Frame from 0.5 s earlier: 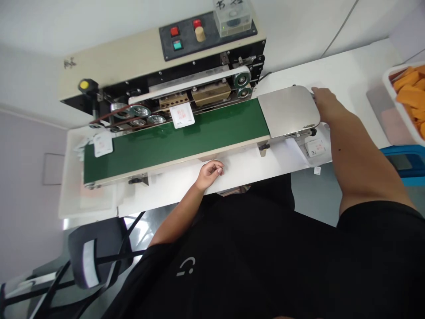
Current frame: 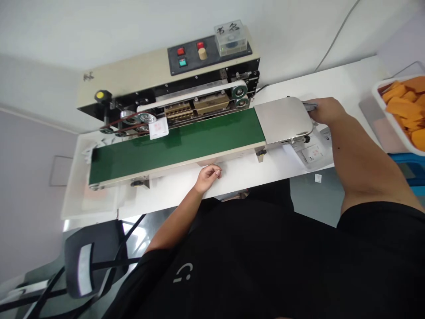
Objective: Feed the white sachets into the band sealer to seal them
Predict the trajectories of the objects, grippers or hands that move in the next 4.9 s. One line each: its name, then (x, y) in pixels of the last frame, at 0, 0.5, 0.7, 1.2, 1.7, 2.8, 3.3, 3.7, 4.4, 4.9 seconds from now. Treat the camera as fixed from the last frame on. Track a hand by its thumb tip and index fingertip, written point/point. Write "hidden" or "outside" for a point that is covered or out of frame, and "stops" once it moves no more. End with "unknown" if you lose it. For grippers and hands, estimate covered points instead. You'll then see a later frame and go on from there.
stack of white sachets: (310, 107) (346, 115) (367, 111) (226, 173) (221, 169) (220, 173) (220, 171) (220, 170) (224, 169) (225, 169)
white sachet: hidden hidden hidden hidden hidden hidden (232, 165) (253, 156) (118, 149) (118, 149)
white sachet: hidden hidden hidden hidden hidden hidden hidden (237, 170) (237, 170) (242, 185)
left hand: (220, 171)/(220, 172) (221, 173)/(221, 172) (230, 179)/(229, 176) (228, 177)/(218, 167) (219, 178)/(212, 170) (223, 177)/(214, 163) (227, 178)/(218, 162) (223, 175)/(216, 163) stops
right hand: (310, 115)/(308, 113) (338, 123)/(345, 118) (348, 124)/(366, 115) (225, 183)/(227, 169) (223, 177)/(233, 158) (221, 183)/(222, 172) (232, 172)/(231, 168) (258, 156)/(258, 153) (245, 108)/(244, 111) (248, 192)/(240, 193)

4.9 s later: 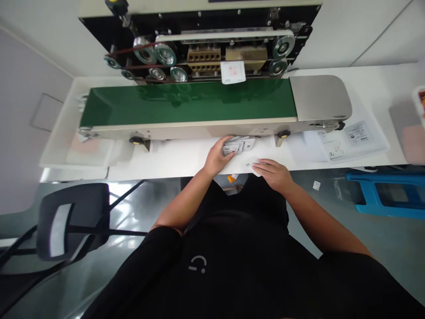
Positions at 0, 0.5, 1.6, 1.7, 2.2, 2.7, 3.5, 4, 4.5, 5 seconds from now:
white sachet: (254, 166) (287, 67) (252, 70) (252, 70) (252, 70) (252, 70) (252, 70) (252, 70) (252, 70) hidden
white sachet: hidden hidden hidden hidden (246, 148) (304, 77) (247, 72) stops
white sachet: hidden hidden hidden hidden hidden hidden hidden (249, 141) (308, 73) (257, 70)
right hand: (260, 173)/(251, 172) (293, 73)/(295, 80) (255, 122)/(262, 120) (252, 143)/(257, 137) (247, 152)/(249, 150) (305, 89)/(309, 80) (249, 153)/(247, 148) (260, 144)/(260, 146) (319, 80)/(316, 79) (281, 98)/(276, 94)

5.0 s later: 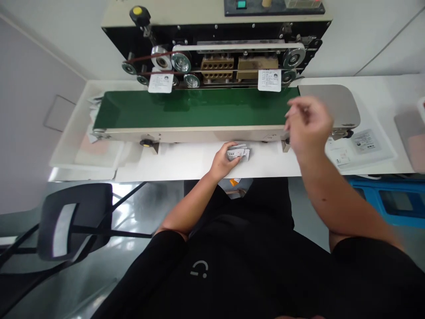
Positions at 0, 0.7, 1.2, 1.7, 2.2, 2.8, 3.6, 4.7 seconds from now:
white sachet: hidden (254, 151) (297, 126) (313, 102) (299, 79) (270, 78) stops
white sachet: hidden hidden hidden hidden hidden hidden (250, 151) (284, 77)
right hand: (292, 106)/(287, 102) (258, 151)/(259, 152) (302, 132)/(308, 124) (320, 91)/(332, 83) (307, 63)/(323, 57) (311, 123)/(313, 124) (255, 154)/(253, 154) (295, 76)/(293, 80)

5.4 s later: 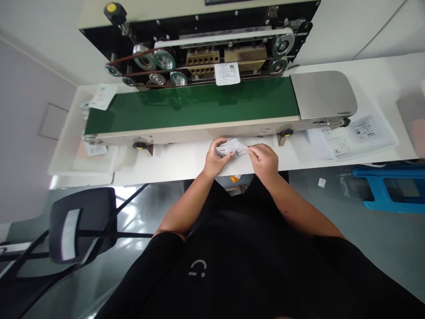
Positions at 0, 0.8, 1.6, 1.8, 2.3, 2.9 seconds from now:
white sachet: (239, 147) (276, 68) (213, 76) stops
white sachet: hidden hidden (287, 102) (314, 72) (262, 72) (262, 72)
white sachet: hidden hidden hidden hidden (227, 151) (292, 89)
left hand: (234, 154)/(225, 140) (233, 153)/(225, 141) (232, 152)/(225, 141) (232, 151)/(226, 141) (225, 148)/(224, 144) (222, 154)/(229, 143)
right hand: (249, 150)/(247, 152) (290, 73)/(289, 72) (291, 110)/(293, 110) (319, 81)/(318, 79) (279, 99)/(274, 98) (290, 111)/(287, 110)

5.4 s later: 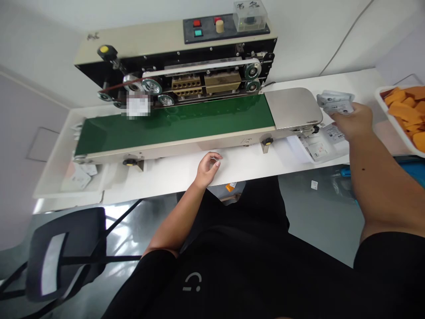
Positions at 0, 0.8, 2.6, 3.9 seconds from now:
white sachet: hidden hidden (252, 88) (179, 101)

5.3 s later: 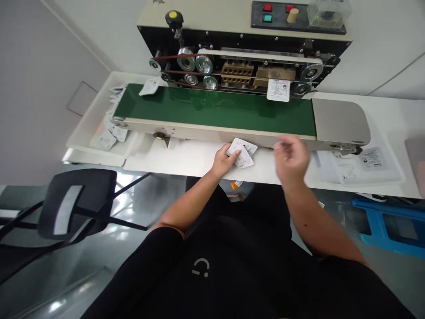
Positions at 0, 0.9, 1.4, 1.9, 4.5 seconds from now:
white sachet: hidden (261, 148) (332, 90) (283, 90) (283, 90)
white sachet: hidden hidden (242, 155) (243, 157) (226, 82)
right hand: (277, 144)/(277, 137) (272, 154)/(274, 157) (335, 91)/(343, 94) unknown

